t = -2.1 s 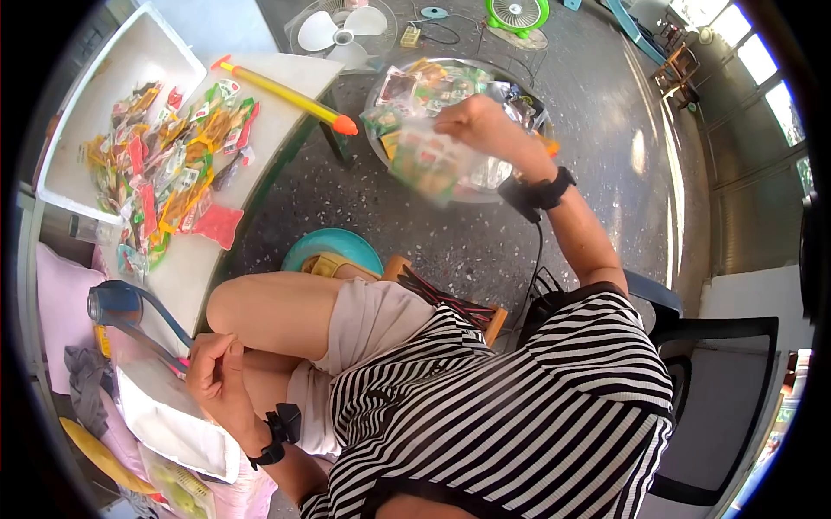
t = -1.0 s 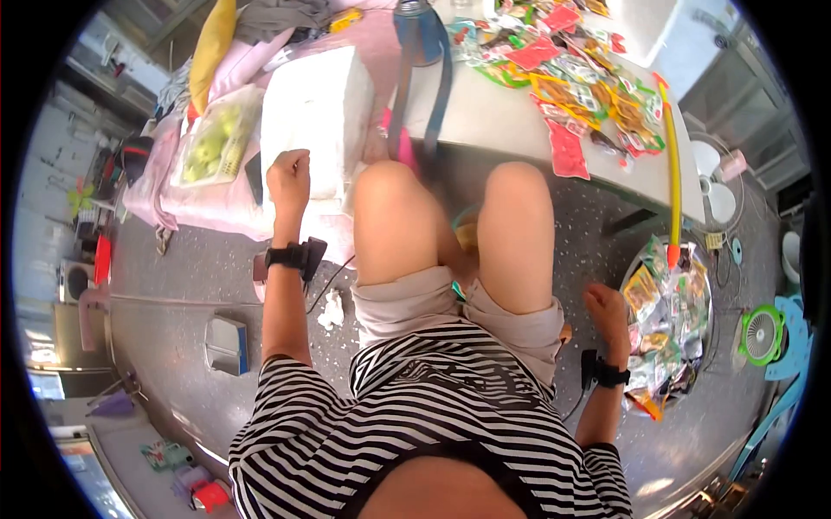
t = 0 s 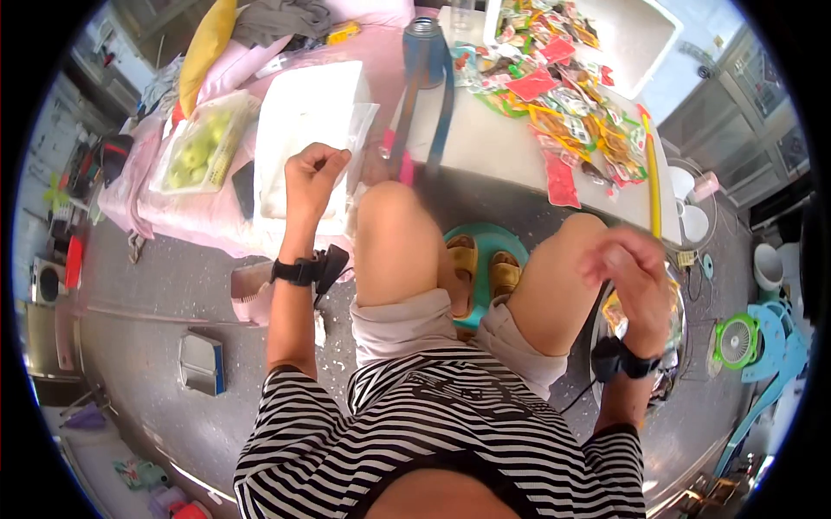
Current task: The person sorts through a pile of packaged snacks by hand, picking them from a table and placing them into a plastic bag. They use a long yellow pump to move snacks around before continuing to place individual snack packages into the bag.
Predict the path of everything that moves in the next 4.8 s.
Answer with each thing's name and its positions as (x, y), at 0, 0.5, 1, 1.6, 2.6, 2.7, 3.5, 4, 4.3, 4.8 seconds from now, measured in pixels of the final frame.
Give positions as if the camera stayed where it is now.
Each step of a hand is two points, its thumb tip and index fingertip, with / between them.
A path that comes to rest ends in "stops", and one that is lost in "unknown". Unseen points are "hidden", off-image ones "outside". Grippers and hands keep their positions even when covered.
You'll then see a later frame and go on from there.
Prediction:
clear plastic bag: (356, 145) (495, 196) (519, 176) (492, 88) (484, 110) (485, 113) (499, 123) (478, 124) (471, 117) (485, 117)
yellow snack packet: (561, 127) (561, 127) (561, 127) (561, 127) (544, 118) (548, 115) (520, 154) (493, 143) (472, 114) (485, 114)
left hand: (345, 155)/(342, 163) (514, 228)/(504, 214) (524, 195)/(518, 189) (502, 140)/(514, 130) (494, 144)/(488, 147) (494, 144)/(488, 144) (513, 154)/(521, 145) (500, 143)/(503, 139) (491, 133)/(493, 130) (494, 135)/(493, 132)
right hand: (606, 247)/(587, 244) (526, 195)/(520, 205) (505, 173)/(516, 186) (519, 127)/(520, 126) (559, 134)/(556, 126) (564, 128)/(563, 123) (530, 155)/(525, 156) (524, 156)/(522, 163) (508, 138)/(498, 133) (604, 124)/(598, 125)

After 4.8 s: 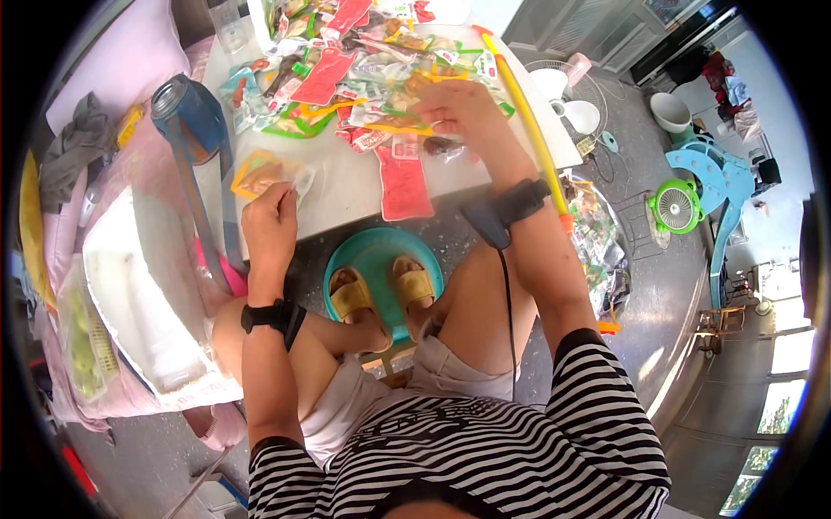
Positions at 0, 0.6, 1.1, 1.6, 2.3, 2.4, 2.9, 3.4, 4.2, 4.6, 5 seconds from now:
clear plastic bag: (270, 176) (266, 174) (265, 178) (255, 184) (247, 189) (246, 193) (236, 198) (254, 191) (260, 185) (259, 186) (253, 187)
yellow snack packet: (266, 175) (254, 169) (252, 181) (237, 191) (224, 194) (222, 198) (224, 190) (246, 178) (261, 169) (260, 169) (248, 172)
yellow snack packet: (457, 94) (457, 92) (402, 133) (317, 202) (300, 208) (267, 200) (225, 207) (234, 202) stops
yellow snack packet: hidden hidden hidden (430, 101) (430, 101) (430, 101) (430, 101) (435, 88) (458, 97) (453, 94) (450, 80)
left hand: (291, 193)/(290, 187) (300, 206)/(297, 196) (294, 203)/(292, 199) (292, 199)/(291, 202) (288, 205)/(287, 198) (288, 205)/(288, 198) (283, 207)/(283, 202) stops
right hand: (429, 92)/(423, 95) (451, 91)/(456, 88) (427, 83)/(418, 91) (318, 173)/(316, 172) (311, 204)/(300, 192) (296, 198)/(290, 187) (293, 206)/(283, 206) (434, 99)/(442, 101) (452, 122)/(454, 109) (456, 113)/(464, 99) (489, 79)/(486, 72)

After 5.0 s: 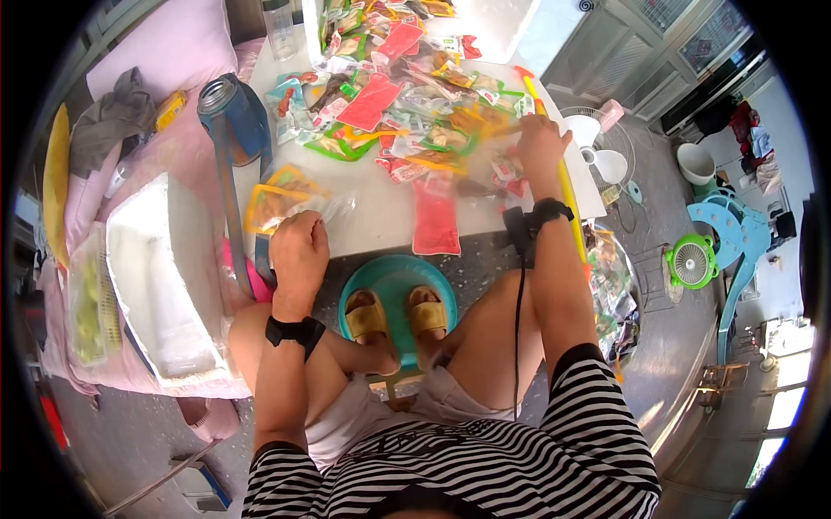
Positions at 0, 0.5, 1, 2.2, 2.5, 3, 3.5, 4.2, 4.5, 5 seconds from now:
clear plastic bag: (293, 201) (274, 210) (268, 211) (272, 205) (282, 198) (335, 185) (404, 118) (658, 235) (614, 301) hidden
yellow snack packet: (275, 209) (261, 216) (256, 217) hidden hidden hidden hidden hidden hidden hidden
yellow snack packet: (491, 123) (374, 232) (326, 234) (254, 212) (273, 204) hidden hidden hidden hidden hidden
left hand: (317, 223)/(317, 220) (314, 222)/(310, 228) (314, 227)/(312, 227) (328, 239)/(317, 223) (325, 248)/(317, 217) (321, 226)/(323, 218) (336, 235)/(319, 210) (333, 231)/(322, 208) (337, 229)/(329, 210) (319, 229)/(313, 215)
right hand: (528, 126)/(525, 119) (400, 210)/(398, 211) (349, 212)/(350, 210) (362, 174)/(365, 177) (337, 179)/(341, 180) (363, 166)/(342, 190) (382, 143)/(376, 167) (669, 260)/(664, 253) (597, 308)/(594, 306) (594, 194)/(544, 170)

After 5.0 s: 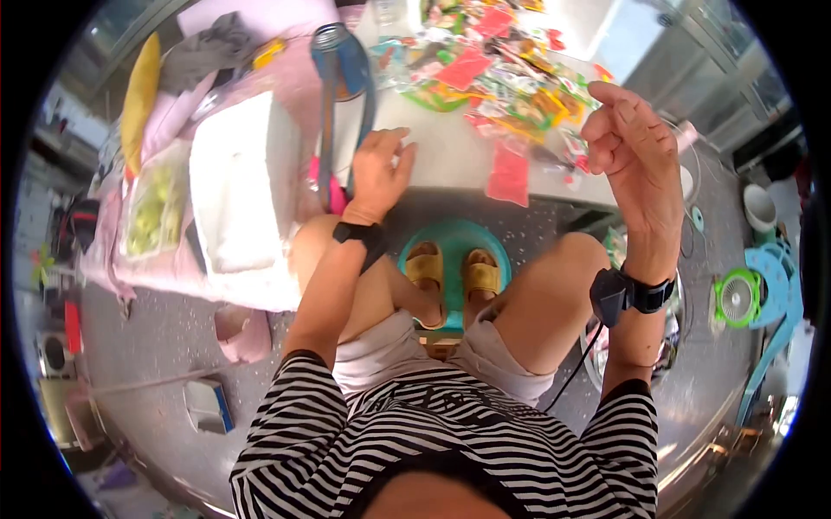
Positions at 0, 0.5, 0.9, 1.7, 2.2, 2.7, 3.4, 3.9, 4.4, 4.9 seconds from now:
clear plastic bag: hidden hidden (253, 225) (283, 151) (443, 124) (425, 135) (425, 126) (422, 122) (414, 126) (414, 125)
left hand: (411, 147)/(408, 134) (243, 207)/(238, 193) (251, 226)/(248, 216) (276, 145)/(267, 156) (439, 133)/(429, 129) (424, 140)/(422, 140) (434, 149)/(433, 129) (423, 157)/(426, 152) (421, 159)/(418, 153) (418, 155)/(414, 149)
right hand: (628, 107)/(593, 90) (462, 131)/(453, 136) (469, 130)/(460, 135) (448, 134)/(439, 142) (445, 127)/(440, 136) (435, 123)/(437, 136) (444, 133)/(452, 131) (457, 140)/(460, 132) (548, 98)/(549, 102) (511, 178)/(519, 152)

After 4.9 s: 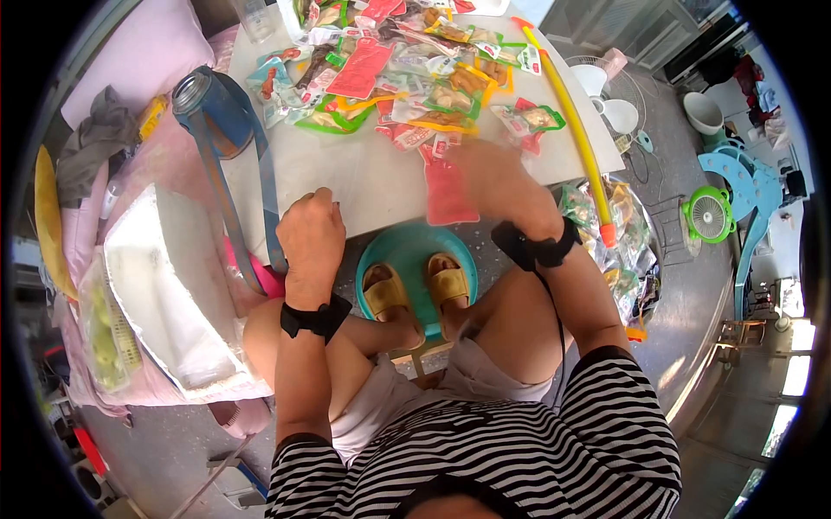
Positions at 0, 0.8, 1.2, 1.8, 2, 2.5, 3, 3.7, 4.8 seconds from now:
clear plastic bag: (318, 171) (312, 181) (311, 179) (301, 177) (294, 179) (294, 178) (299, 178) (293, 185) (275, 199)
red snack packet: (448, 184) (420, 177) (390, 165) (306, 169) (302, 169) (298, 168) (296, 169) (298, 169) (288, 167)
red snack packet: (408, 134) (408, 134) (408, 134) (408, 134) (408, 134) (395, 155) (404, 195) (409, 211) (273, 200)
left hand: (334, 207)/(327, 201) (352, 204)/(347, 202) (346, 208)/(343, 185) (347, 208)/(351, 187) (334, 212)/(334, 207) (313, 210)/(314, 212) (320, 207)/(318, 212) (333, 206)/(329, 212) (332, 219)/(331, 214)
right hand: (453, 197)/(455, 161) (437, 162)/(422, 163) (415, 147)/(397, 152) (354, 182)/(346, 183) (376, 180)/(380, 167) (403, 210)/(396, 203) (413, 188)/(411, 155) (409, 204)/(418, 203) (337, 206)/(331, 206)

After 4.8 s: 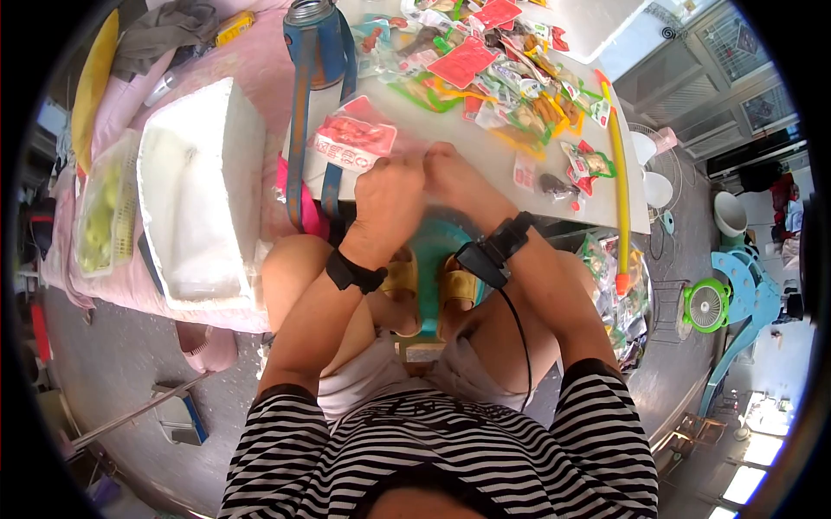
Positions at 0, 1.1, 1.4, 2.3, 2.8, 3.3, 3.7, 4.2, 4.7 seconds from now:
clear plastic bag: (361, 138) (384, 140) (384, 140) (385, 138) (382, 137) (372, 135) (366, 135) (357, 132) (361, 130)
red snack packet: (364, 121) (390, 124) (390, 124) (391, 124) (390, 124) (384, 121) (376, 119) hidden hidden
red snack packet: (353, 140) (386, 141) (383, 142) (385, 141) (379, 141) (365, 140) (357, 142) hidden hidden
red snack packet: (580, 171) (580, 171) (584, 166) (568, 170) (563, 164) (541, 171) (463, 176) (352, 135) (355, 131)
green-edged snack packet: (591, 162) (591, 162) (587, 162) (565, 125) stops
clear packet with dark brown snack: (548, 183) (508, 158) stops
right hand: (411, 169)/(403, 168) (500, 159)/(508, 154) (590, 172)/(601, 173) (567, 175)/(587, 175) (579, 184)/(581, 168) (573, 172)/(562, 174) (489, 162)/(477, 164) (409, 160)/(407, 151) (420, 140)/(410, 143)

